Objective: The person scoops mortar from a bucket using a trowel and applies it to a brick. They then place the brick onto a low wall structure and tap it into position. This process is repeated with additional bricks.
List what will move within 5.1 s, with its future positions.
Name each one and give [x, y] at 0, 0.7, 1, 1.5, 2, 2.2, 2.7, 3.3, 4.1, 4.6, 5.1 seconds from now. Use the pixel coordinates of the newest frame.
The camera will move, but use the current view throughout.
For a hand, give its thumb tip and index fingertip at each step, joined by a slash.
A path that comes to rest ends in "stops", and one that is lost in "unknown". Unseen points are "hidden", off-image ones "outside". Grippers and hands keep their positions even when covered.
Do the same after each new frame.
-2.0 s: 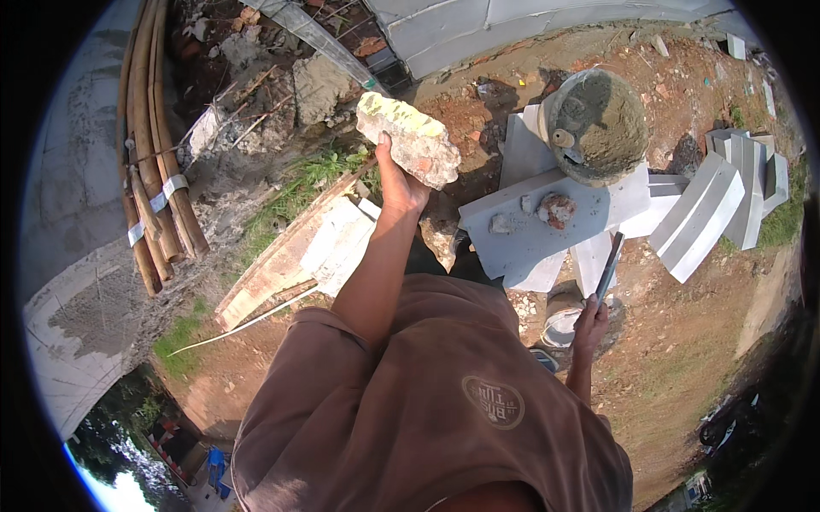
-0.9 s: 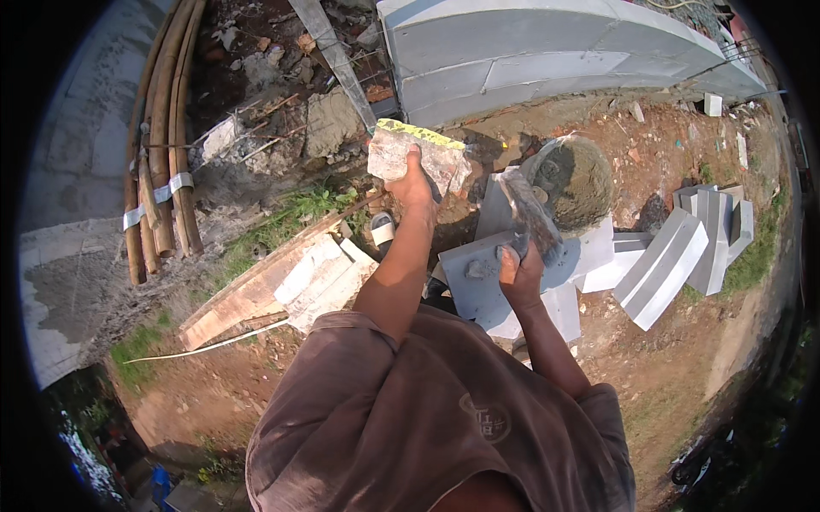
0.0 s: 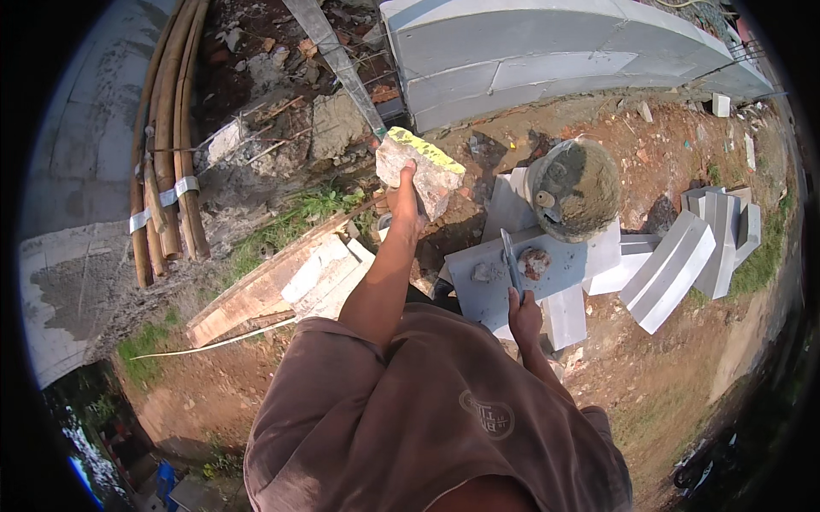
mortar-stained red brick chunk: [420, 170] [401, 212] [403, 205] [402, 220] [379, 182] [372, 178] [367, 159] [353, 113] stops
left hand: [414, 164]/[415, 168] [414, 242]/[371, 198] [412, 236]/[377, 191] [383, 239]/[392, 193] [382, 176]/[387, 192] [355, 173]/[379, 175] [347, 168]/[360, 175] [347, 129]/[343, 130] stops
right hand: [513, 290]/[521, 299] [506, 288]/[514, 292] [510, 281]/[518, 282] [413, 219]/[420, 199] [387, 213]/[401, 187] [383, 198]/[400, 168] [376, 175]/[384, 170] [363, 127]/[378, 120] [355, 142]/[377, 123] [387, 168]/[399, 162] [373, 133]/[376, 143]

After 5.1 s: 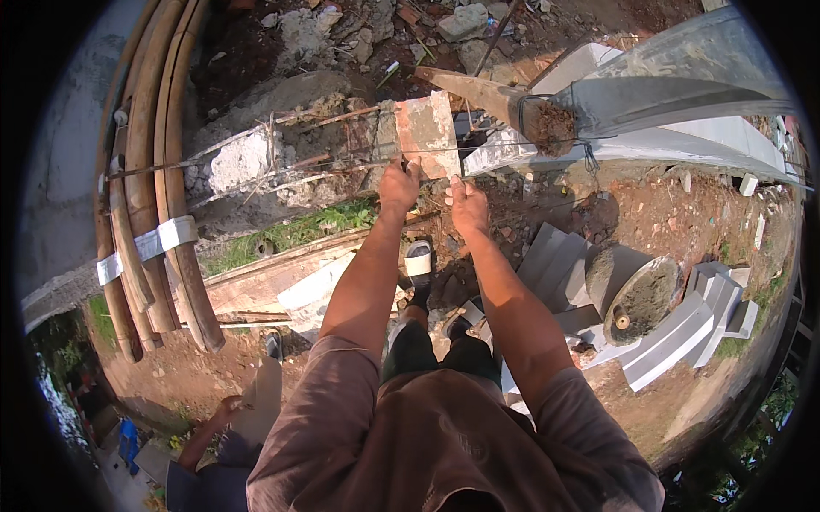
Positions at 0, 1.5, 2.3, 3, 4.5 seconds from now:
mortar-stained red brick chunk: [427, 136] [429, 129] [414, 124] [423, 120] [421, 128]
left hand: [419, 161]/[402, 159] [428, 161]/[415, 180] [445, 147]/[407, 121] [454, 147]/[417, 127] [361, 349]/[343, 344]
right hand: [452, 179]/[449, 187] [437, 141]/[457, 115] [534, 384]/[542, 373] [542, 373]/[547, 362] [557, 374]/[557, 370]

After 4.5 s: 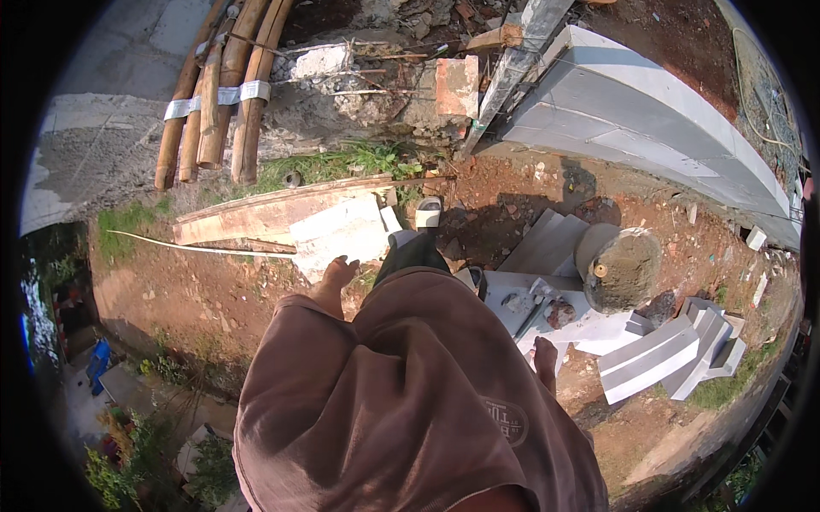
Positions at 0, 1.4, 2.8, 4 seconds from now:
left hand: [360, 262]/[344, 258] [310, 330]/[304, 326] [298, 320]/[295, 318] [350, 292]/[345, 290]
right hand: [535, 339]/[536, 338] [519, 326]/[536, 327] [562, 326]/[583, 329] [592, 324]/[600, 322]

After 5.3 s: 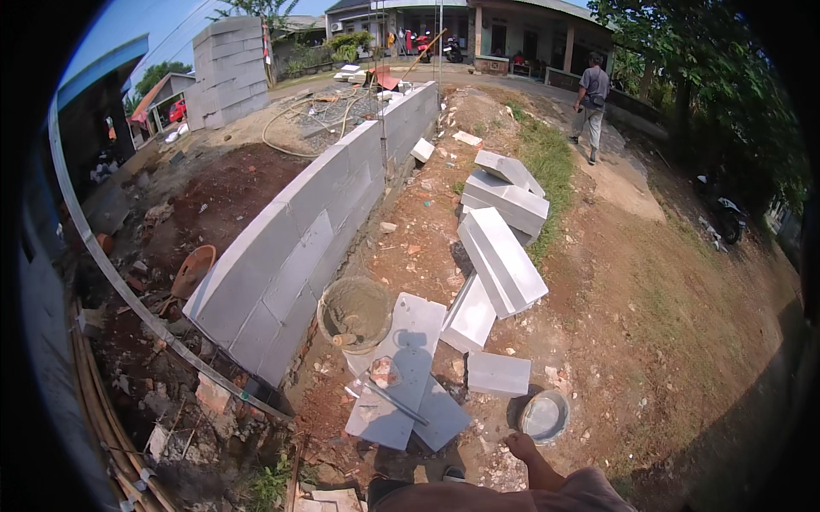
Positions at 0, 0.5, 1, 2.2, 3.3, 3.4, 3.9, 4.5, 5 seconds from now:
left hand: [345, 502]/[344, 507] [359, 481]/[356, 486] [363, 499]/[354, 498] [429, 503]/[427, 467] outside outside outside outside outside
right hand: [505, 441]/[509, 444] [546, 489]/[547, 491] [543, 462]/[543, 458] [528, 485]/[528, 488] [525, 457]/[528, 461] [519, 456]/[521, 460] [474, 489]/[481, 489] [401, 481]/[407, 468] [383, 458]/[384, 444]

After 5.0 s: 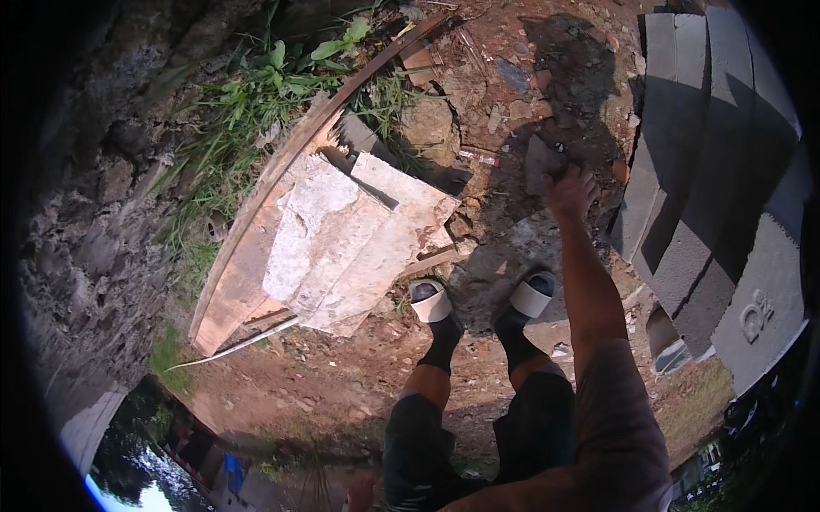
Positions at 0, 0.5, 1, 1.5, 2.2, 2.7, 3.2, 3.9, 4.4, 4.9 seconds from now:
rounded tan stone: hidden [460, 96] [497, 95] [573, 344] hidden hidden hidden hidden hidden hidden
flat brown stone piece: [542, 161] [542, 161] [542, 161] [542, 161] [542, 161] [542, 161] [542, 161] [542, 161] [539, 168] [513, 259]
left hand: [371, 476]/[368, 480] [396, 465]/[396, 463] [393, 467]/[390, 460] [352, 481]/[351, 474] [363, 499]/[362, 491] [356, 495]/[358, 487] [337, 487]/[341, 479] [338, 489]/[342, 490] [360, 500]/[360, 502] [382, 450]/[367, 419]
right hand: [546, 178]/[573, 161] [466, 109]/[456, 74] [512, 103]/[521, 93] [580, 282]/[584, 231] unknown

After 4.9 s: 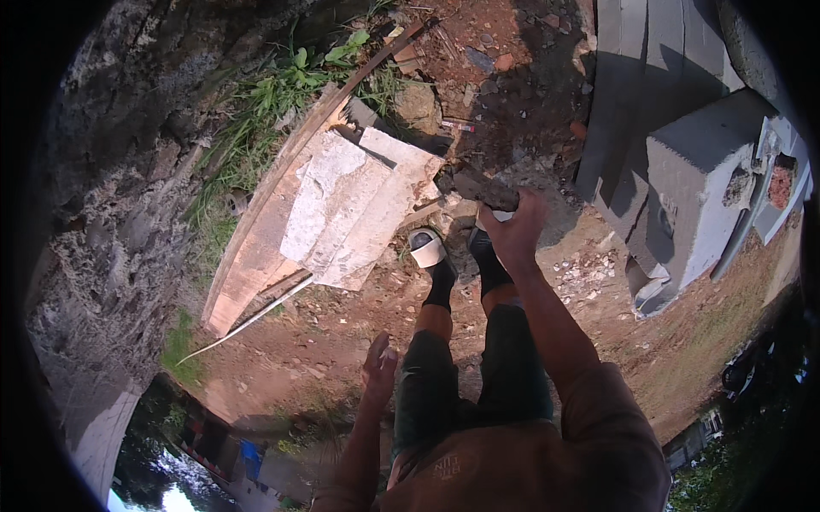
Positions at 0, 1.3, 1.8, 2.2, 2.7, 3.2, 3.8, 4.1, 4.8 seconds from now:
metal trowel: [758, 186] hidden hidden [768, 198] [731, 182] [744, 187] stops
flat brown stone piece: [479, 187] hidden hidden [762, 109] hidden [720, 16] [275, 241] [252, 169] [228, 140]
ochre stone fragment: hidden hidden hidden [722, 217] [760, 259] hidden hidden hidden hidden

